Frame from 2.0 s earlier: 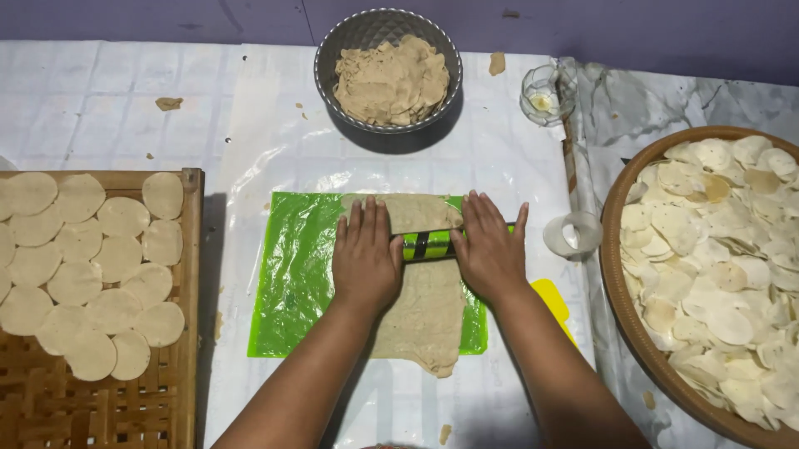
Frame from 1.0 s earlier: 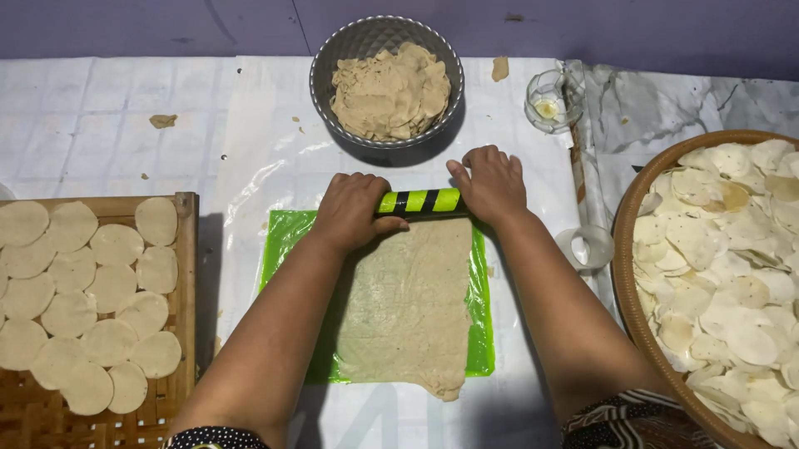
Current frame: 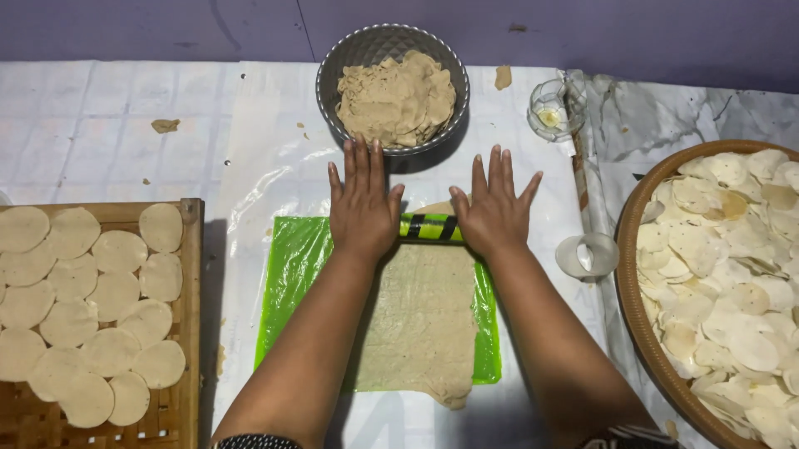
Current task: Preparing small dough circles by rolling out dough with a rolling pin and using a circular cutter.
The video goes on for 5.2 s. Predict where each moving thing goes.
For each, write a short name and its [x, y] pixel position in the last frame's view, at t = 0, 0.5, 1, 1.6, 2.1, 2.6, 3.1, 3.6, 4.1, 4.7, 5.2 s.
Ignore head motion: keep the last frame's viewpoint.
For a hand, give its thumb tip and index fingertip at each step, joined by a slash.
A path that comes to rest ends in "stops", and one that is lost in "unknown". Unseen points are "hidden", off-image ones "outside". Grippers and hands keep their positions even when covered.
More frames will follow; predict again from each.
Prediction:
green and black striped rolling pin: [431, 227] [433, 223] [437, 214] [414, 249] [411, 283] [414, 297] [416, 329] [409, 397] [358, 248] [323, 258] [320, 272]
yellow plastic spatula: [572, 343] [572, 343] [572, 343] [572, 343] [572, 343] [572, 343] [572, 343] [572, 343] [558, 328] [442, 375] [561, 395]
left hand: [400, 182]/[374, 143] [402, 186]/[382, 149] [402, 231]/[404, 192] [386, 230]/[365, 193] [387, 309]/[375, 277] [379, 278]/[372, 242] [385, 281]/[360, 238] [382, 436]/[364, 385] [333, 332]/[309, 309] [322, 362]/[293, 326] outside/[451, 420]
right hand: [455, 183]/[478, 160] [463, 198]/[481, 177] [466, 245]/[466, 206] [430, 222]/[458, 194] [439, 304]/[459, 270] [439, 267]/[460, 240] [451, 282]/[469, 250] [443, 411]/[464, 362] [561, 372]/[567, 350] [418, 402]/[422, 404] [548, 412]/[535, 403]

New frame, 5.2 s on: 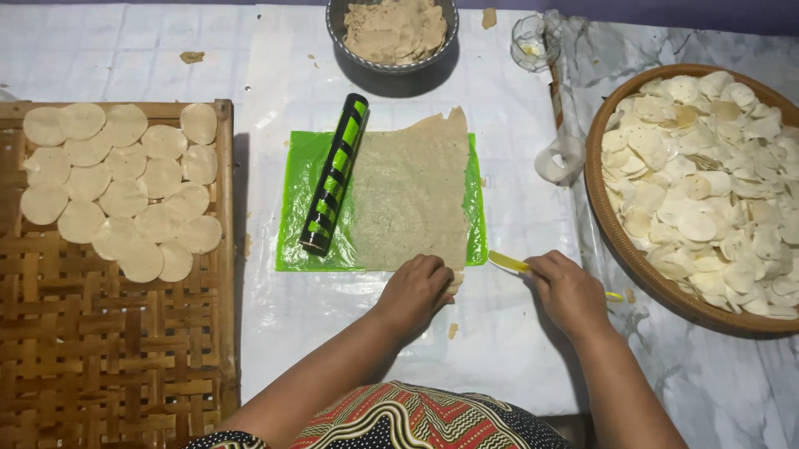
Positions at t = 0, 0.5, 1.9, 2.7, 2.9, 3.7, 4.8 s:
green and black striped rolling pin: [335, 175] [335, 175] [335, 175] [335, 175] [335, 175] [337, 162] [452, 242]
yellow plastic spatula: [547, 276] [561, 281] [475, 117] [551, 230] [566, 242] [560, 248] [560, 248]
trimmed dough scrap: [452, 284] [469, 249] [467, 240] [467, 240] [467, 240] [467, 240] hidden
trimmed dough scrap: hidden hidden [433, 116] [466, 123] [438, 101] [469, 203] [472, 197]
left hand: [455, 302]/[451, 279] [466, 236]/[467, 233] [400, 221]/[401, 204] [453, 123]/[451, 125] [435, 104]/[431, 105] [368, 174]/[353, 153] [422, 248]/[435, 212]
right hand: [534, 276]/[523, 272] [552, 274]/[549, 267] [454, 126]/[457, 123] [542, 225]/[543, 215] [559, 238]/[566, 224] [470, 207]/[470, 197] [489, 236]/[503, 216]

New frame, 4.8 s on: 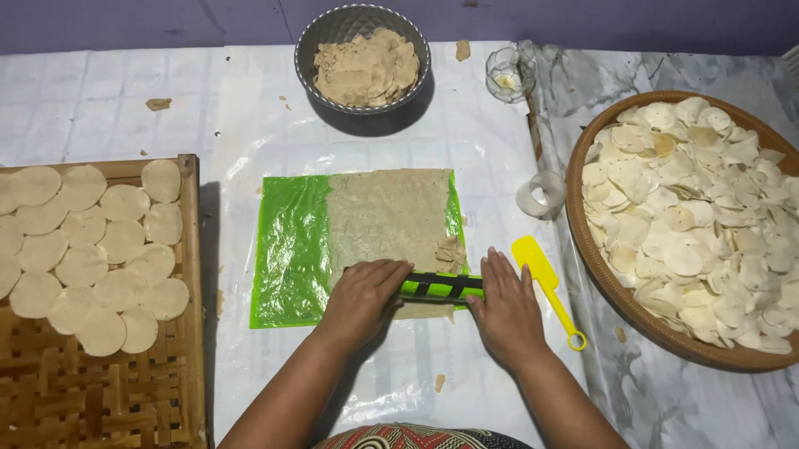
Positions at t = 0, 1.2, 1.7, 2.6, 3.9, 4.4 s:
green and black striped rolling pin: [433, 288] [420, 281] [423, 282] [429, 210] [426, 257] [423, 227]
left hand: [400, 303]/[412, 267] [398, 298]/[379, 260] [404, 304]/[399, 266] [415, 216]/[397, 196] [402, 253]/[386, 219] [405, 194]/[389, 175]
right hand: [469, 287]/[482, 263] [452, 298]/[468, 260] [456, 310]/[462, 268] [449, 157]/[457, 159] [447, 258]/[468, 219] [438, 191]/[453, 173]

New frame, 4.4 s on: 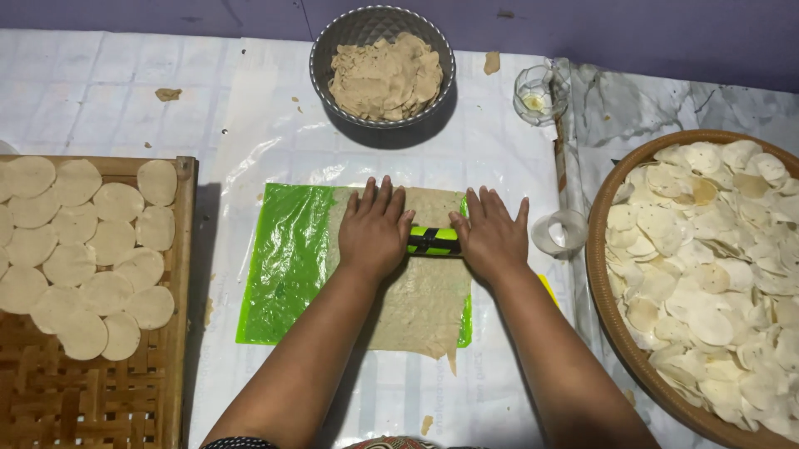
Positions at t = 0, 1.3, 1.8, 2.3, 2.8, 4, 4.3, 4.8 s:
green and black striped rolling pin: [433, 242] [436, 232] [438, 179] [439, 181] [431, 281] [433, 360] [399, 227] [399, 245]
yellow plastic spatula: [549, 292] [549, 292] [549, 292] [549, 292] [549, 292] [548, 328] [544, 326] [413, 346]
left hand: [415, 214]/[402, 190] [415, 250]/[401, 217] [407, 140]/[392, 148] [407, 206]/[402, 170] [404, 236]/[388, 228] [368, 370]/[372, 328] [399, 260]/[378, 243] [284, 329]/[280, 309]
right hand: [451, 212]/[470, 193] [459, 260]/[455, 228] [467, 144]/[476, 128] [472, 206]/[474, 174] [458, 234]/[464, 218] [546, 337]/[556, 309] [542, 340]/[540, 312] [388, 352]/[397, 352]

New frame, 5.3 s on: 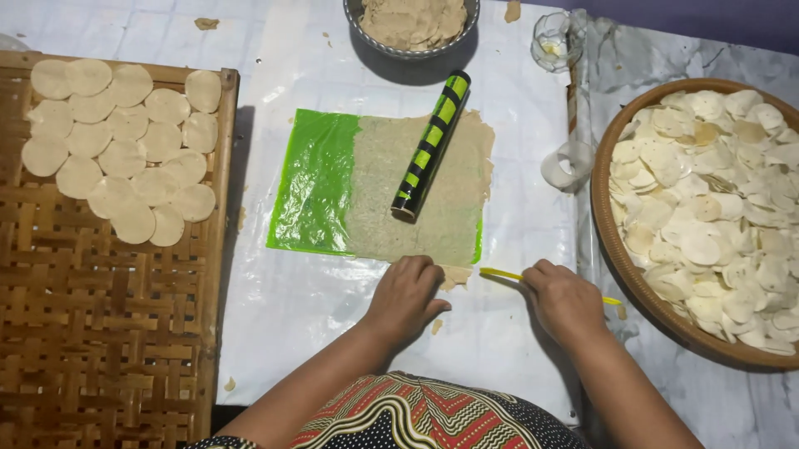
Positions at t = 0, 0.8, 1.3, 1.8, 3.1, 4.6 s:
green and black striped rolling pin: [431, 146] [431, 146] [431, 146] [431, 146] [386, 138] [393, 151]
yellow plastic spatula: [547, 286] [528, 279] [519, 273] [523, 256] [496, 103] [516, 173]
flat dough offcut: [454, 276] [303, 232] [353, 213] [348, 230] stops
left hand: [449, 308]/[439, 279] [297, 231]/[298, 227] [350, 210]/[352, 203] [320, 228]/[333, 212] [396, 215]/[398, 183] [463, 122]/[451, 119]
right hand: [529, 285]/[525, 285] [522, 282]/[530, 259] [523, 276]/[524, 254] [526, 262]/[525, 252] [475, 119]/[480, 119] [512, 165]/[520, 169]

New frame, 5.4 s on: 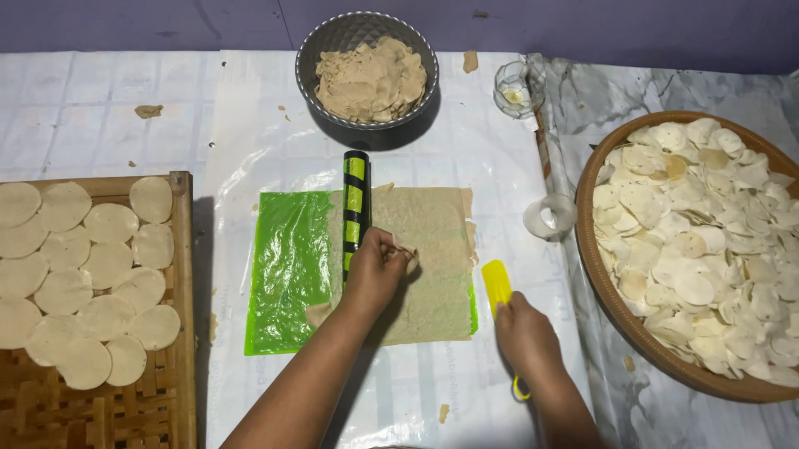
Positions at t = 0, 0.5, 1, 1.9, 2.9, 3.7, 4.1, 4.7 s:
green and black striped rolling pin: [355, 231] [355, 231] [355, 231] [355, 231] [373, 248] [332, 333] [333, 318] [393, 264]
crumpled bunch of dough trimmings: [409, 259] [415, 295] [405, 304] [391, 324] [309, 294] [300, 290] stops
left hand: [404, 256]/[397, 248] [419, 296]/[404, 276] [401, 302]/[411, 281] [381, 335]/[386, 309] [290, 316]/[287, 276] [277, 312]/[264, 279] [285, 297]/[267, 265] [288, 277]/[295, 254]
right hand: [503, 308]/[508, 314] [469, 208]/[462, 189] [470, 249]/[470, 230] [402, 323]/[398, 313] [371, 291]/[395, 257] [348, 349]/[342, 305] [340, 322]/[360, 272] [412, 304]/[426, 261]

